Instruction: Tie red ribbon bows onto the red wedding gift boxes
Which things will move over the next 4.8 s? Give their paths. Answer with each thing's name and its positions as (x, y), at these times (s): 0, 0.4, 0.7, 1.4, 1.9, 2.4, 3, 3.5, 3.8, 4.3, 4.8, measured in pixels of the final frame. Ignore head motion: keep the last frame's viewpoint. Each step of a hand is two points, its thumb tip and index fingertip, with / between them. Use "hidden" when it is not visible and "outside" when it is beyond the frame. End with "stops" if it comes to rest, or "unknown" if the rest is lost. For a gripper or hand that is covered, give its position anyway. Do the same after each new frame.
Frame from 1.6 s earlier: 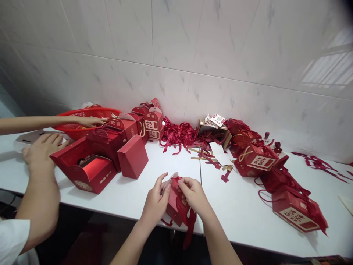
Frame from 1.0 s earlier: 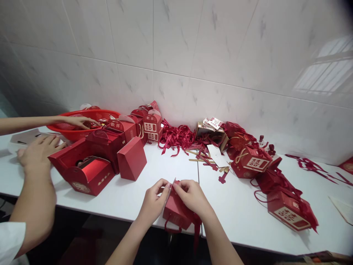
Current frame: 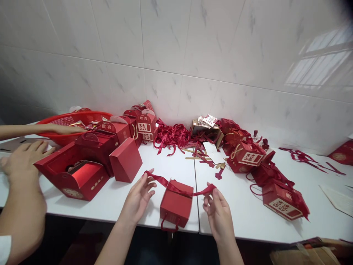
red satin ribbon: (179, 191) (179, 192) (179, 192) (187, 161) (179, 175) (178, 175) (176, 188) (177, 190) (178, 191) stops
left hand: (150, 176)/(155, 172) (159, 166)/(162, 164) (171, 161)/(173, 155) (186, 161)/(189, 172) (180, 169)/(178, 183) (178, 164)/(186, 180) (130, 201)/(132, 193) (125, 205)/(125, 197) (134, 205)/(131, 204) (171, 192)/(162, 184) (167, 188)/(161, 192)
right hand: (212, 190)/(205, 191) (214, 175)/(213, 174) (207, 166)/(206, 163) (193, 165)/(189, 161) (194, 173)/(184, 175) (196, 175)/(186, 176) (214, 195)/(211, 197) (228, 198)/(227, 203) (228, 198)/(230, 191) (192, 187)/(187, 182) (201, 195)/(205, 204)

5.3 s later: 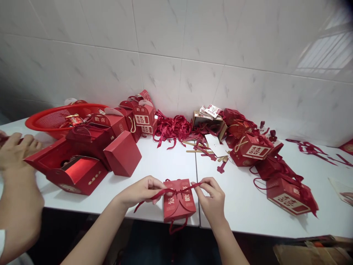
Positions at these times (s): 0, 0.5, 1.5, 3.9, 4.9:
small red gift box with red cord handles: (179, 200) (177, 200) (175, 203) (256, 173) (256, 173)
red satin ribbon: (178, 191) (177, 194) (177, 190) (268, 169) (268, 169)
left hand: (167, 194)/(168, 202) (172, 189)/(179, 193) (175, 191)/(180, 195) unknown
right hand: (199, 184)/(196, 191) (181, 194)/(177, 201) (183, 199)/(183, 198) (238, 199)/(245, 191) (176, 156)/(172, 155)

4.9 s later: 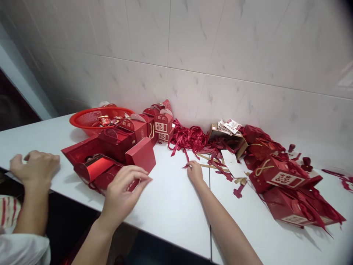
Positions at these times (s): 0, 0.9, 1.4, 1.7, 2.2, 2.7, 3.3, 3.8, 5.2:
shiny red gift box with gold cord handles: (109, 180) (139, 203) (184, 210) (188, 213) (188, 213) (187, 214) (184, 211) (184, 216) (186, 221)
red satin ribbon: (186, 157) (208, 167) (275, 239) (219, 244) (216, 236) (199, 219) (215, 220) (193, 230) (193, 237)
left hand: (145, 180)/(143, 182) (135, 205)/(135, 192) (176, 210)/(187, 199) (184, 206)/(194, 199) (187, 205)/(196, 198) (185, 198)/(191, 197) (173, 197)/(173, 192) (170, 194)/(169, 190) (173, 204)/(172, 196)
right hand: (190, 167)/(185, 165) (213, 181)/(211, 177) (239, 211)/(234, 213) (203, 202)/(207, 216) (201, 204)/(206, 215) (198, 200)/(197, 187) (277, 234)/(268, 229) (187, 190)/(187, 203) (181, 199)/(181, 210)

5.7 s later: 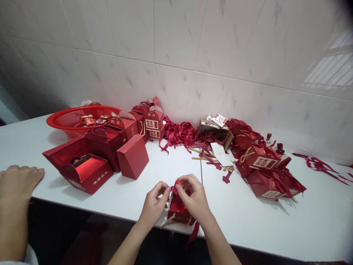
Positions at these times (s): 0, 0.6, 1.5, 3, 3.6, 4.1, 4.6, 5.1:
red satin ribbon: (179, 193) (182, 191) (187, 193) (187, 192) (185, 189) (186, 190) (189, 190) (188, 164)
left hand: (171, 188)/(170, 195) (160, 182)/(161, 184) (178, 187)/(169, 196) (166, 205)/(171, 210) (149, 183)/(152, 177) (156, 162)/(157, 161) (183, 157)/(187, 154) (188, 168)/(187, 175)
right hand: (179, 186)/(177, 183) (198, 197)/(197, 196) (200, 187)/(206, 203) (205, 200)/(202, 214) (221, 188)/(222, 189) (229, 176)/(228, 173) (214, 157)/(210, 156) (188, 171)/(182, 165)

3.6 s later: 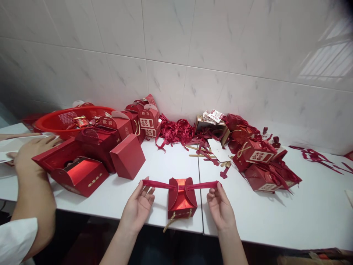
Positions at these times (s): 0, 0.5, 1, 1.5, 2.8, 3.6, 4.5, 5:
shiny red gift box with gold cord handles: (181, 198) (181, 198) (181, 198) (181, 198) (181, 198) (181, 198) (181, 203) (182, 211)
red satin ribbon: (181, 187) (180, 189) (182, 190) (179, 164) (177, 194) (179, 196) (184, 196) (186, 204)
left hand: (145, 183)/(147, 177) (148, 162)/(150, 161) (175, 155)/(180, 152) (181, 167)/(180, 174) (138, 198)/(134, 203) (162, 186)/(162, 188) (176, 202)/(186, 197) (182, 205)/(189, 210)
right hand: (217, 184)/(218, 185) (224, 172)/(223, 169) (207, 154)/(203, 153) (180, 169)/(175, 164) (223, 191)/(224, 178) (198, 198)/(203, 203) (184, 201)/(183, 204) (190, 213)/(190, 211)

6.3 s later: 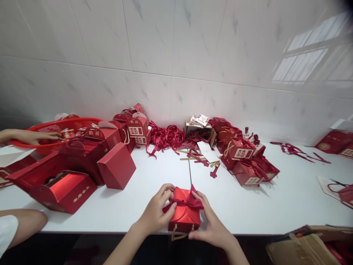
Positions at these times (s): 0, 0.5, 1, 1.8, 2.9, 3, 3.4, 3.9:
shiny red gift box with gold cord handles: (185, 211) (289, 157) (274, 161) stops
red satin ribbon: (186, 202) (297, 148) (280, 149) stops
plain red wedge-shaped gift box: (117, 166) (117, 166) (118, 165) (158, 193) (174, 206) stops
left hand: (173, 203)/(176, 201) (121, 191)/(105, 182) (126, 167)/(96, 156) (151, 184)/(137, 171) (167, 196)/(170, 193) stops
right hand: (191, 237)/(194, 193) (267, 156)/(298, 156) (229, 194)/(239, 181) (200, 203)/(203, 187) (191, 183)/(184, 189) (202, 168)/(189, 176) (202, 158)/(202, 153) (198, 162)/(197, 158)

